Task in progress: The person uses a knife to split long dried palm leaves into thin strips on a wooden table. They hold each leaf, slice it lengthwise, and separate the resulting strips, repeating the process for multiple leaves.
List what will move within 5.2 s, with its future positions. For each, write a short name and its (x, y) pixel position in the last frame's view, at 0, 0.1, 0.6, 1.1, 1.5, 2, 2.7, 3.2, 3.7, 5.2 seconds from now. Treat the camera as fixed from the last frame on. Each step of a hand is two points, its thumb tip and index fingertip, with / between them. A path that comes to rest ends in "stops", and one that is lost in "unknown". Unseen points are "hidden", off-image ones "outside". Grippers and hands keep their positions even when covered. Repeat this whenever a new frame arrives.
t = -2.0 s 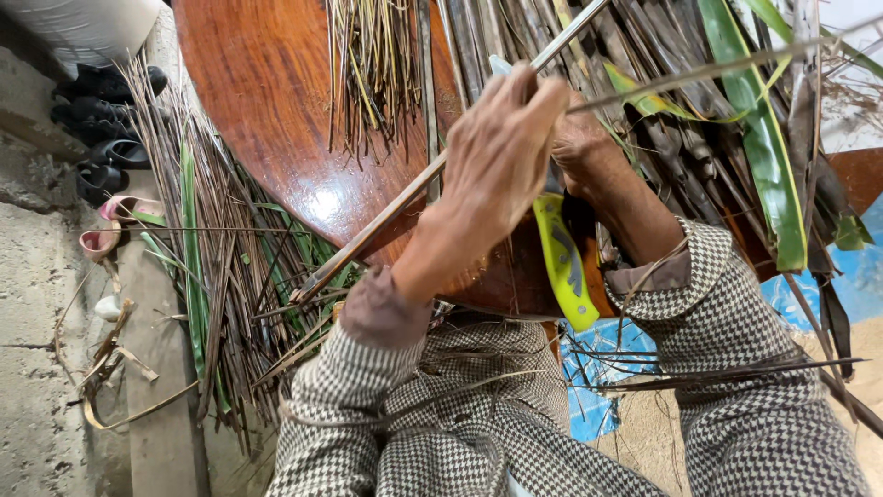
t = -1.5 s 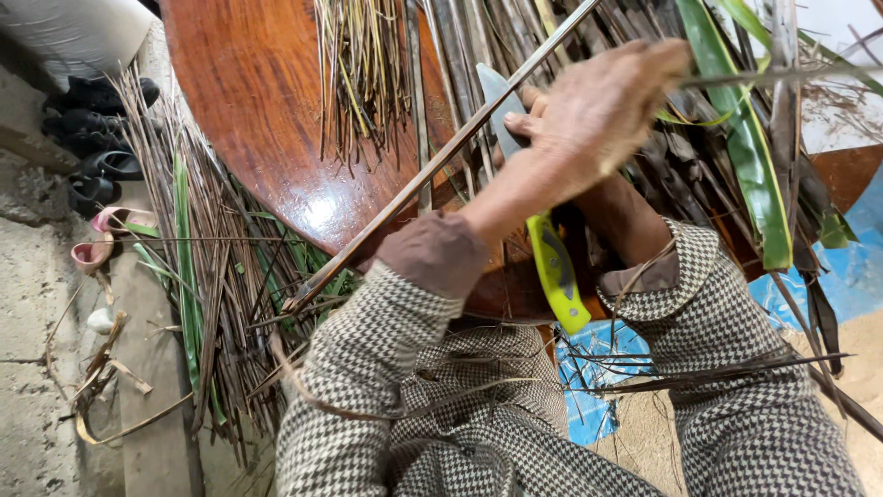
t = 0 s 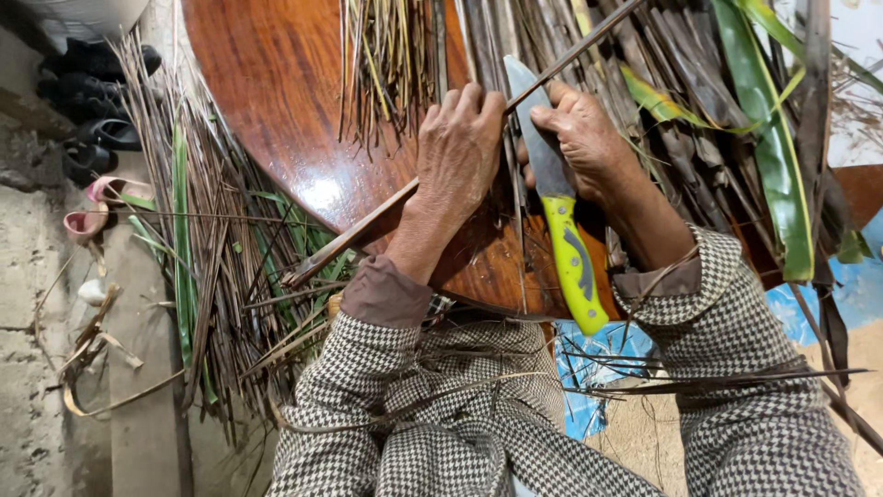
long dried palm leaf: (513, 104) (512, 106) (496, 122) (472, 134) (498, 117) (473, 134) (443, 161) (419, 179) (452, 153) (407, 194)
left hand: (494, 120)/(491, 115) (495, 123)/(494, 115) (463, 134)/(474, 140) (449, 148)/(445, 139) (485, 129)/(483, 120) (455, 142)/(455, 135) (424, 170)/(422, 163) (498, 121)/(495, 119) (433, 163)/(435, 165) (489, 134)/(487, 128)
right hand: (531, 108)/(519, 105) (529, 108)/(514, 104) (529, 111)/(517, 114) (532, 111)/(517, 106) (520, 120)/(506, 119) (528, 114)/(515, 112) (533, 110)/(520, 110) (522, 117)/(512, 114) (532, 113)/(517, 112) (522, 124)/(505, 125)

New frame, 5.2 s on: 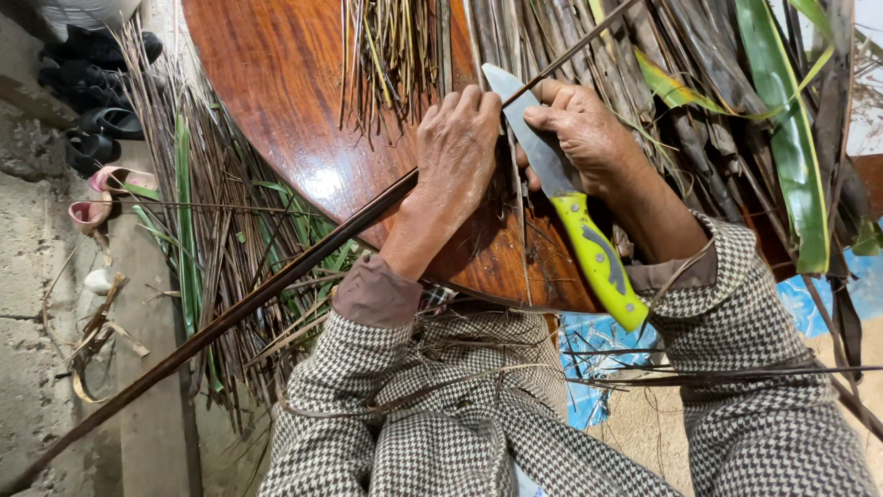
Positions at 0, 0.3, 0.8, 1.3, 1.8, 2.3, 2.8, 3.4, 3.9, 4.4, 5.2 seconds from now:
knife with yellow-green handle: (567, 197) (569, 189) (563, 196) (570, 190) (565, 197) (565, 198) (567, 199) (585, 174) (585, 173) (574, 189) (571, 205)
long dried palm leaf: (407, 184) (443, 154) (413, 179) (367, 235) (411, 197) (376, 233) (406, 205) (449, 165) (436, 160) (475, 147) (454, 106)
left hand: (491, 121)/(489, 115) (425, 163)/(428, 154) (493, 113)/(494, 113) (441, 159)/(443, 154) (494, 126)/(493, 126) (459, 153)/(455, 142) (490, 124)/(491, 128) (423, 181)/(429, 181) (404, 166)/(416, 181) (460, 149)/(455, 155) (438, 97)/(426, 103)
right hand: (524, 110)/(507, 111) (533, 100)/(521, 102) (527, 106)/(510, 104) (535, 99)/(521, 100) (524, 108)/(510, 108) (520, 111)/(508, 114) (522, 114)/(511, 117) (565, 82)/(552, 79) (565, 82)/(551, 85) (541, 102)/(524, 100) (515, 123)/(488, 121)

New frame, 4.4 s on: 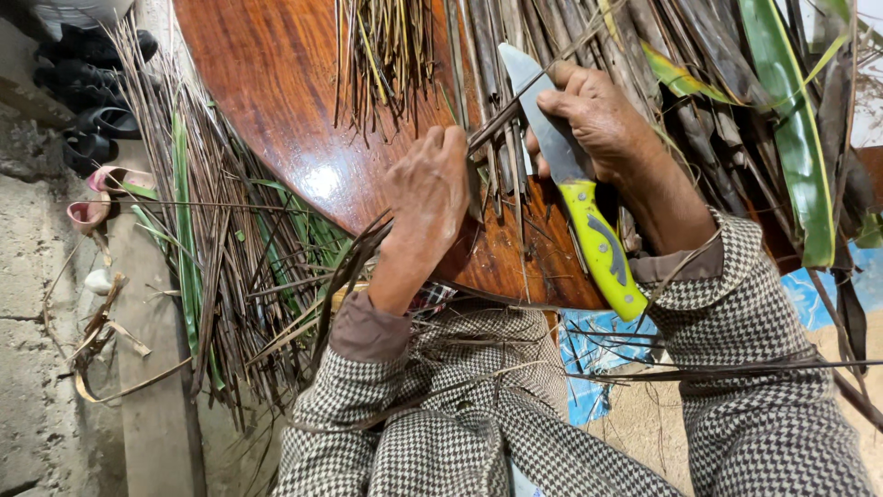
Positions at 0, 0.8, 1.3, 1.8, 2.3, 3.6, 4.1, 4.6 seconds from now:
knife with yellow-green handle: (574, 184) (571, 200) (570, 203) (618, 148) (594, 178) (586, 187) (569, 207) (581, 170)
long dried palm leaf: (473, 142) (452, 101) (494, 81) (479, 134) (481, 120) (483, 123) (478, 124) (488, 120)
left hand: (458, 144)/(453, 150) (435, 91)/(424, 97) (476, 105)/(468, 99) (462, 128)/(449, 139) (465, 111)/(459, 123) (468, 110)/(459, 128) (464, 110)/(454, 124) (439, 121)/(439, 141)
right hand: (540, 94)/(523, 93) (513, 117)/(486, 115) (506, 123)/(484, 114) (607, 36)/outside (550, 77)/(523, 53) (544, 83)/(523, 80) (510, 117)/(500, 134) (575, 64)/(565, 68)

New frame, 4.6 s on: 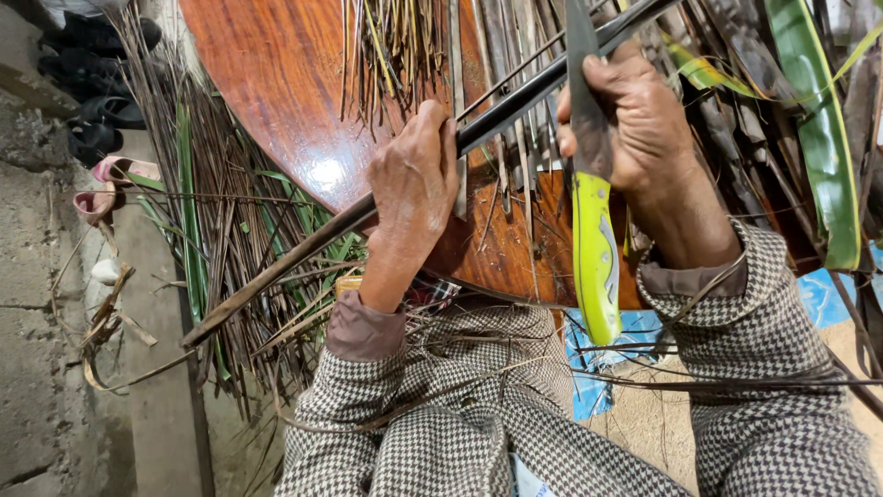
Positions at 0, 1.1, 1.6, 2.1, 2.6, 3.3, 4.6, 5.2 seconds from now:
knife with yellow-green handle: (592, 171) (569, 220) (587, 179) (580, 192) (604, 229) hidden (768, 120) (765, 105)
long dried palm leaf: (497, 117) (520, 100) (517, 92) (557, 63) (562, 60) (556, 30) stops
left hand: (446, 118)/(446, 138) (464, 112)/(459, 116) (439, 127)/(429, 143) (438, 132)/(434, 138) (450, 148)/(437, 147) (460, 159)/(473, 128) (457, 159)/(470, 137) (454, 167)/(477, 134)
right hand: (589, 60)/(579, 65) (510, 144)/(517, 140) (582, 68)/(578, 70) (558, 88)/(548, 81) (569, 149)/(559, 92) (651, 132)/(659, 14) (625, 61)/(654, 1) (625, 50)/(656, 19)

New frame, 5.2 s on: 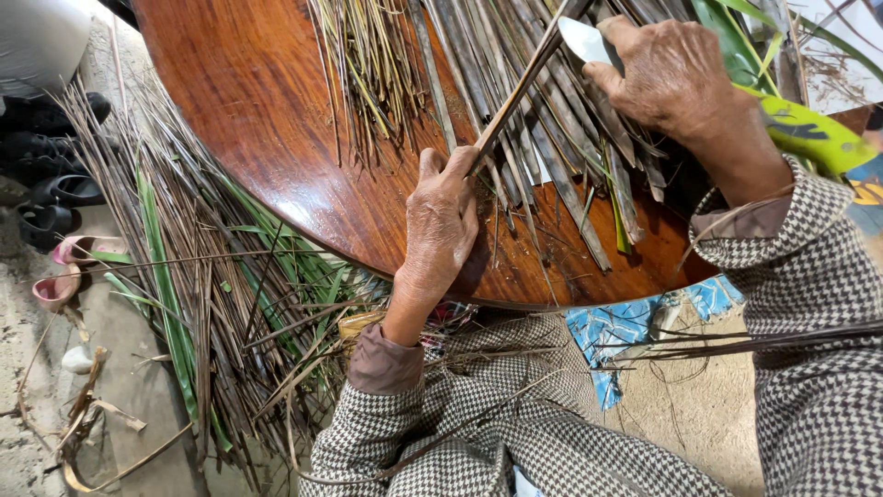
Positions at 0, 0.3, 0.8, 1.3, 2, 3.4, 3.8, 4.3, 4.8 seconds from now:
knife with yellow-green handle: (720, 97) (699, 106) (711, 77) (631, 135) (619, 153) (611, 183) (617, 189) (617, 194) (611, 189)
long dried palm leaf: (538, 61) (522, 68) (538, 71) (532, 78) (532, 87) (537, 99) (542, 85) (541, 78) (540, 75)
left hand: (460, 191)/(479, 158) (458, 190)/(478, 158) (459, 199)/(483, 159) (471, 179)/(471, 177) (471, 184)/(469, 172) (485, 182)/(479, 194) (511, 140)/(496, 145) (516, 111)/(502, 119) (531, 90)/(522, 100)
right hand: (591, 66)/(612, 36) (570, 87)/(606, 60) (582, 67)/(604, 29) (516, 134)/(557, 95) (507, 155)/(540, 119) (498, 179)/(530, 145) (517, 187)/(518, 144) (532, 194)/(520, 131) (496, 209)/(534, 183)

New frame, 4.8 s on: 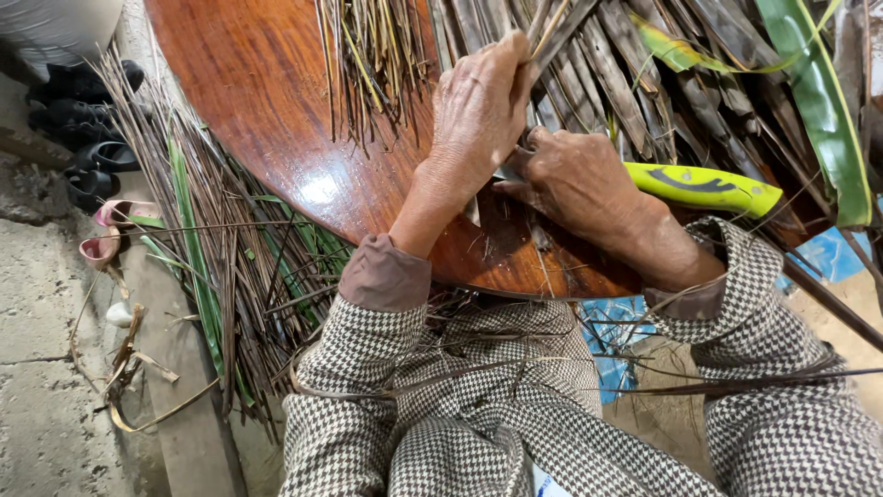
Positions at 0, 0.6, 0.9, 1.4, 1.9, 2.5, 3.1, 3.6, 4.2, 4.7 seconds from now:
knife with yellow-green handle: (621, 174) (624, 175) (634, 174) (658, 170) (550, 216) (548, 216) (582, 182) (542, 215) (538, 222) (531, 223)
long dried palm leaf: (545, 44) (545, 40) (511, 58) (512, 57) (505, 51) (498, 49) (485, 60) (508, 65) (524, 58) (524, 64)
left hand: (529, 61)/(520, 73) (529, 66)/(524, 86) (464, 119)/(464, 136) (461, 143)/(467, 154) (453, 137)/(459, 147) (468, 146)/(471, 125) (445, 137)/(461, 140) (443, 152)/(461, 145) (427, 148)/(447, 138) (444, 141)/(446, 144)
right hand: (495, 192)/(539, 165) (511, 178)/(502, 144) (582, 138)/(559, 118) (672, 23)/(650, 19) (498, 155)/(473, 117) (492, 157)/(469, 105) (541, 127)/(500, 82) (499, 175)/(467, 136) (498, 186)/(459, 133) (490, 189)/(456, 145)

